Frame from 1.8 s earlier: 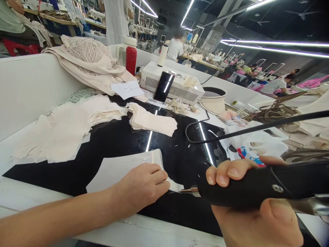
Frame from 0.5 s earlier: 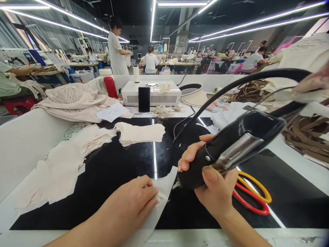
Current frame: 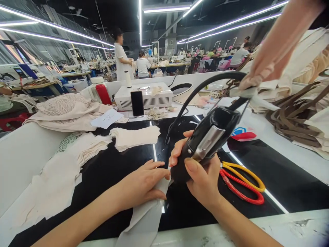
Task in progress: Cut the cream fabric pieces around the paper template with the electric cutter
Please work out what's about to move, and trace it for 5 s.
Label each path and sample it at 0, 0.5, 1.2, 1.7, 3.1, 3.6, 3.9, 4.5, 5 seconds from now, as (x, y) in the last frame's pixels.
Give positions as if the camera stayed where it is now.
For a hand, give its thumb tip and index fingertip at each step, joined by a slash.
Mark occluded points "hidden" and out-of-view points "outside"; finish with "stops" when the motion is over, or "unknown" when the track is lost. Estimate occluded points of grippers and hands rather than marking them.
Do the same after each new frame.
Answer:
black electric cutter: (205, 141) (203, 140) (198, 140) (197, 145) (208, 137) (213, 152) (214, 160) (170, 132) (167, 131)
cream fabric piece with seam: (147, 214) (146, 214) (145, 216) (144, 219) (147, 208) (145, 209) (147, 213) (151, 211) (152, 209)
left hand: (166, 199)/(169, 182) (164, 200)/(168, 181) (161, 200)/(167, 183) (162, 205)/(171, 181) (140, 194)/(153, 194) (149, 182)/(155, 180) (146, 187)/(155, 183) (146, 188)/(155, 186) (146, 189)/(155, 186)
right hand: (184, 156)/(187, 143) (181, 156)/(184, 139) (174, 154)/(180, 142) (174, 160)/(177, 151) (186, 155)/(186, 136) (197, 171)/(193, 146) (202, 177)/(197, 146) (155, 142)/(164, 126) (150, 144)/(159, 129)

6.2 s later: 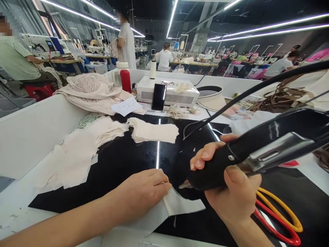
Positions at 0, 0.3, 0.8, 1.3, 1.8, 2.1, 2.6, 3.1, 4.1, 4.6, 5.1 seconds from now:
black electric cutter: (254, 151) (255, 148) (240, 149) (240, 149) (249, 154) (280, 163) (279, 169) (282, 168) (268, 160) (258, 134) (251, 134)
cream fabric piece with seam: (160, 209) (162, 208) (162, 209) (163, 213) (163, 211) (164, 205) (140, 186) (141, 190) (142, 194) (171, 203) (156, 171)
left hand: (162, 189)/(171, 190) (165, 194)/(171, 194) (164, 195)/(171, 195) (164, 197)/(171, 196) (161, 196)/(169, 198) (160, 193)/(170, 197) (169, 202)/(176, 203) (166, 205)/(180, 205) (171, 210)/(181, 211) (170, 188)/(166, 191) (159, 148)/(160, 150)
right hand: (226, 163)/(224, 140) (220, 164)/(220, 141) (208, 163)/(208, 142) (208, 163)/(211, 143) (214, 168)/(217, 147) (241, 178)/(241, 152) (238, 186)/(237, 157) (245, 186)/(240, 154) (226, 177)/(227, 153) (234, 172)/(243, 156) unknown

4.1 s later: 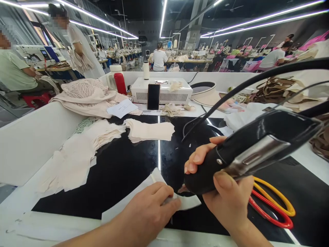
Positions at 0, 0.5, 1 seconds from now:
black electric cutter: (249, 148) (246, 125) (240, 125)
cream fabric piece with seam: (141, 192) (170, 198) (154, 169)
left hand: (170, 205)/(179, 205) (168, 184)/(165, 187) (155, 146)/(156, 148)
right hand: (210, 166)/(213, 144) (225, 163)/(234, 147) unknown

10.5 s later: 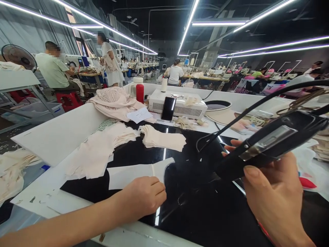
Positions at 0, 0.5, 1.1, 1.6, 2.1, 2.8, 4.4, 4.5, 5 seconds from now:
black electric cutter: (265, 145) (255, 149) (241, 155) (228, 162) (220, 162) (229, 169) (227, 170) (221, 173) (208, 180)
left hand: (159, 193)/(158, 201) (160, 198)/(157, 202) (156, 194)/(158, 201) (157, 194)/(160, 199) (159, 196)/(161, 201) (164, 195)/(167, 195) (164, 193)/(166, 196) (166, 196)/(167, 199) (165, 199)/(165, 204)

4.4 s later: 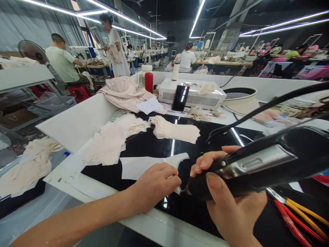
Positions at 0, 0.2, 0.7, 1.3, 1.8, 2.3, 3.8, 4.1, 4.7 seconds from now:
black electric cutter: (262, 163) (252, 167) (230, 173) (258, 163) (260, 162) (257, 164) (254, 161) stops
left hand: (176, 183)/(178, 186) (178, 185)/(179, 189) (177, 188)/(178, 193) (172, 186)/(178, 191) (172, 187)/(179, 189) (173, 187)/(178, 188) stops

